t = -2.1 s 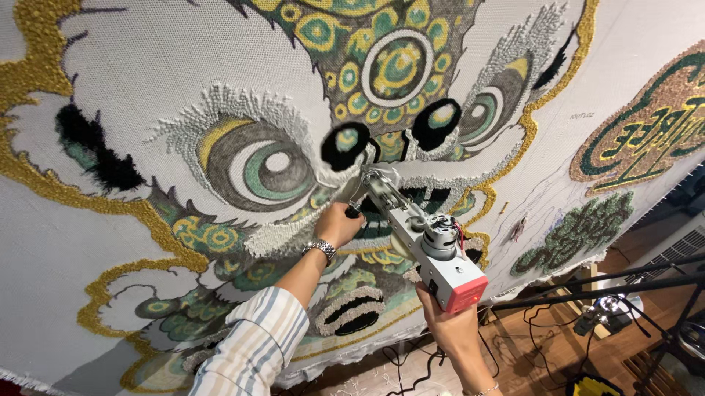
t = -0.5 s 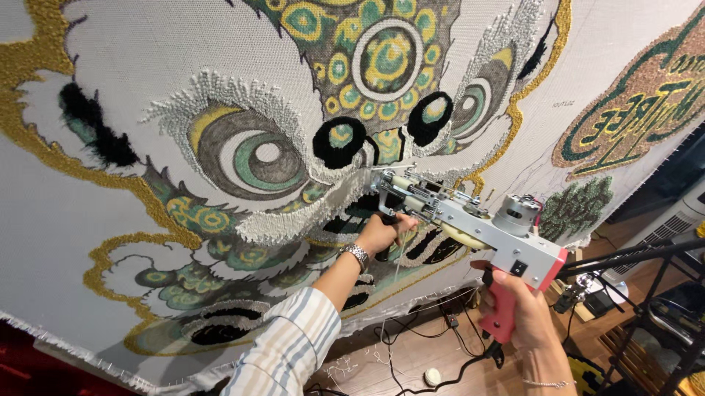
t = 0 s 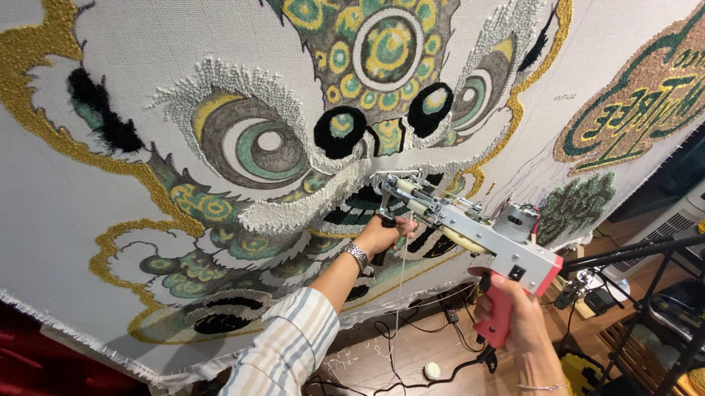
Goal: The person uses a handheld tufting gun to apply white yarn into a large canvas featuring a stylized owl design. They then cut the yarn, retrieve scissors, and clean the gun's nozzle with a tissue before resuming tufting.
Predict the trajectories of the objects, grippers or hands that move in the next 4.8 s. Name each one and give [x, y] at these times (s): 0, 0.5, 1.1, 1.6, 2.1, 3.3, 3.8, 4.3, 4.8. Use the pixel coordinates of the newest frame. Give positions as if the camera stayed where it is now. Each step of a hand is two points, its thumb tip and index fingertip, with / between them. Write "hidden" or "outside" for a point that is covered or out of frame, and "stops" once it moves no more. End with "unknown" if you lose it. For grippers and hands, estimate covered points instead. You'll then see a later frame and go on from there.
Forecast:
grey and pink tufting gun: [477, 235] [467, 236] [449, 228] [421, 231] [424, 223] [480, 232] [496, 242] [504, 258] [468, 255]
left hand: [414, 225]/[411, 230] [405, 233]/[405, 237] [391, 220]/[387, 225] [369, 212]/[363, 219] [367, 202]/[364, 209] [416, 219]/[414, 217] [424, 224]/[419, 229] [425, 233]/[420, 234] [401, 249]/[394, 253]
right hand: [497, 278]/[477, 271] [485, 276]/[464, 275] [452, 265]/[443, 263] [413, 269]/[417, 274] [415, 260]/[417, 264] [496, 277]/[476, 270] [512, 289]/[488, 277] [516, 309]/[488, 293] [482, 301]/[476, 290]

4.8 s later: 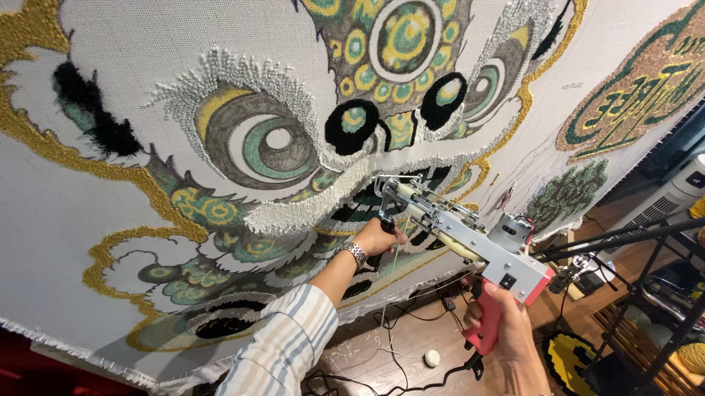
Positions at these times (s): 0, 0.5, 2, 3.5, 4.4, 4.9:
grey and pink tufting gun: [474, 242] [470, 238] [436, 222] [469, 234] [483, 240] [472, 235]
left hand: [405, 238]/[398, 242] [399, 241]/[393, 243] [384, 200]/[377, 211] [405, 217]/[403, 217] [414, 230]/[407, 236] [401, 231]/[395, 236]
right hand: [491, 286]/[483, 275] [486, 279]/[479, 269] [431, 260]/[428, 264] [483, 278]/[466, 272] [499, 285]/[478, 278] [490, 273]/[481, 265]

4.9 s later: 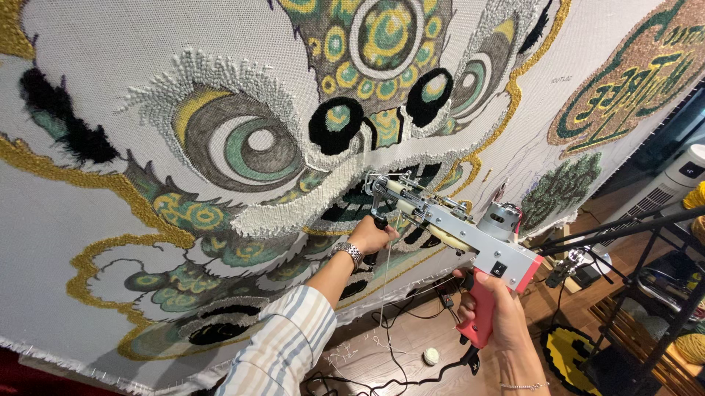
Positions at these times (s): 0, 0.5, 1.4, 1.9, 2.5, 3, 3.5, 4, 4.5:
grey and pink tufting gun: [465, 235] [446, 226] [421, 216] [421, 212] [427, 208] [458, 213] [492, 219] [471, 228] [463, 224]
left hand: [394, 233]/[388, 239] [391, 221]/[388, 224] [370, 191]/[366, 204] [371, 189]/[366, 201] [372, 183]/[368, 197] [401, 196]/[395, 188] [426, 203]/[420, 206] [407, 219]/[409, 224] [403, 220]/[399, 226]
right hand: [482, 275]/[474, 266] [450, 265]/[439, 262] [416, 254]/[419, 260] [415, 252]/[419, 258] [421, 250]/[423, 256] [458, 256]/[450, 246] [515, 265]/[486, 252] [491, 270]/[480, 259] [483, 263]/[473, 254]

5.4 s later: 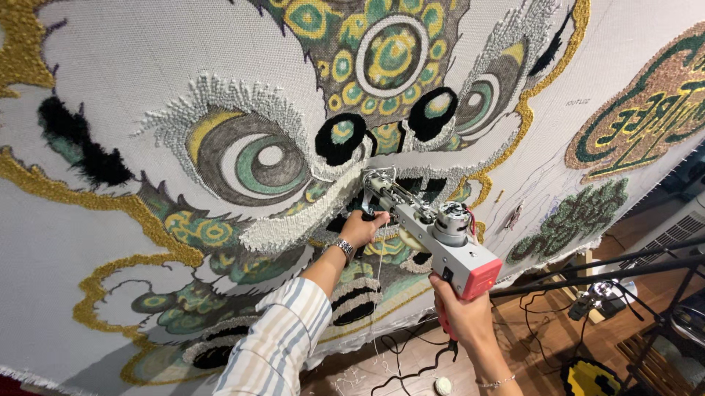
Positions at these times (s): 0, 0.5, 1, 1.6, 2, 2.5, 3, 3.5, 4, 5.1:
grey and pink tufting gun: [438, 234] [440, 230] [442, 228] [487, 239] [508, 246] [485, 249] [475, 247] [454, 237] [450, 233] [435, 229]
left hand: [389, 213]/[385, 219] [387, 208]/[369, 217] [388, 202]/[382, 208] [412, 221]/[409, 221] [432, 216]/[427, 222] [419, 238]/[413, 244] [413, 238]/[403, 246] [397, 225]/[393, 226] [391, 227]/[387, 231] [381, 206]/[379, 213]
right hand: [434, 277]/[438, 288] [436, 272]/[439, 278] [438, 270]/[441, 279] [505, 287]/[489, 272] [531, 297]/[497, 280] [505, 294]/[482, 284] [496, 290]/[476, 281] [459, 278]/[447, 271] [450, 270]/[441, 265] [432, 268]/[432, 274]

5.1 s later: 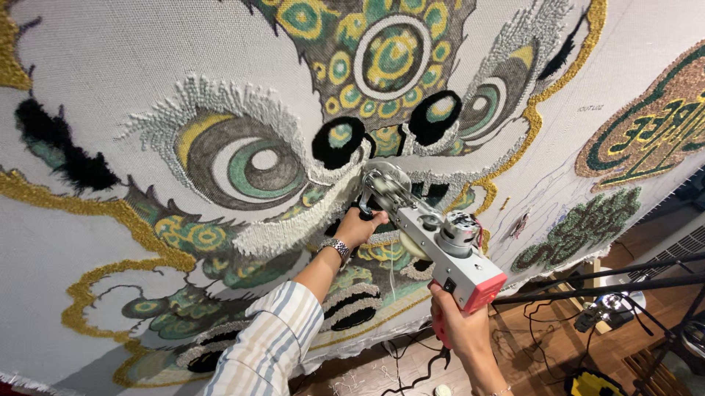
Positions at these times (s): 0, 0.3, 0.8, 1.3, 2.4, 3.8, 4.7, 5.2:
grey and pink tufting gun: [442, 242] [446, 238] [458, 244] [504, 256] [484, 268] [444, 237] [464, 250] [514, 261]
left hand: [385, 215]/[383, 221] [388, 209]/[386, 216] [396, 213]/[389, 220] [431, 239]/[429, 236] [418, 259]/[404, 263] [384, 212]/[383, 217] [402, 223]/[396, 212] [432, 232]/[434, 237]
right hand: [436, 287]/[437, 292] [441, 285]/[440, 292] [452, 295]/[452, 296] [528, 315]/[507, 294] [506, 324]/[489, 307] [435, 281]/[434, 286] [458, 298]/[451, 291] [535, 326]/[502, 301]

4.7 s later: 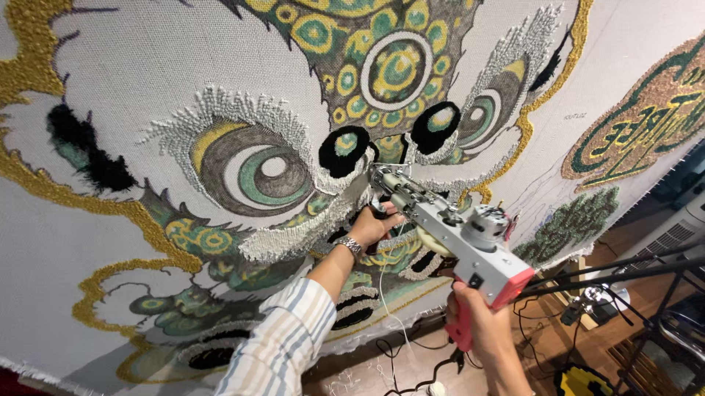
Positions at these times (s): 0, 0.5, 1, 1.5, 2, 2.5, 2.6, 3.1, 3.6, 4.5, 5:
grey and pink tufting gun: [462, 242] [509, 251] [493, 256] [484, 254] [459, 237] [443, 234] [444, 232] [454, 228] [457, 232] [457, 234] [502, 255]
left hand: [401, 218]/[395, 208] [431, 226]/[433, 231] [426, 243]/[421, 249] [417, 246]/[413, 250] [387, 225]/[377, 232] [364, 214]/[354, 210] [364, 213]/[355, 208] [371, 206]/[360, 206] [376, 203]/[366, 207] [380, 207]/[370, 214] [431, 228]/[434, 236]
right hand: [458, 285]/[451, 279] [530, 308]/[499, 287] [516, 308]/[496, 300] [511, 301]/[490, 291] [457, 277]/[452, 275] [437, 271]/[434, 279] [439, 270]/[435, 277] [447, 266]/[443, 273] [451, 273]/[442, 271] [451, 277]/[445, 274] [525, 305]/[511, 293]

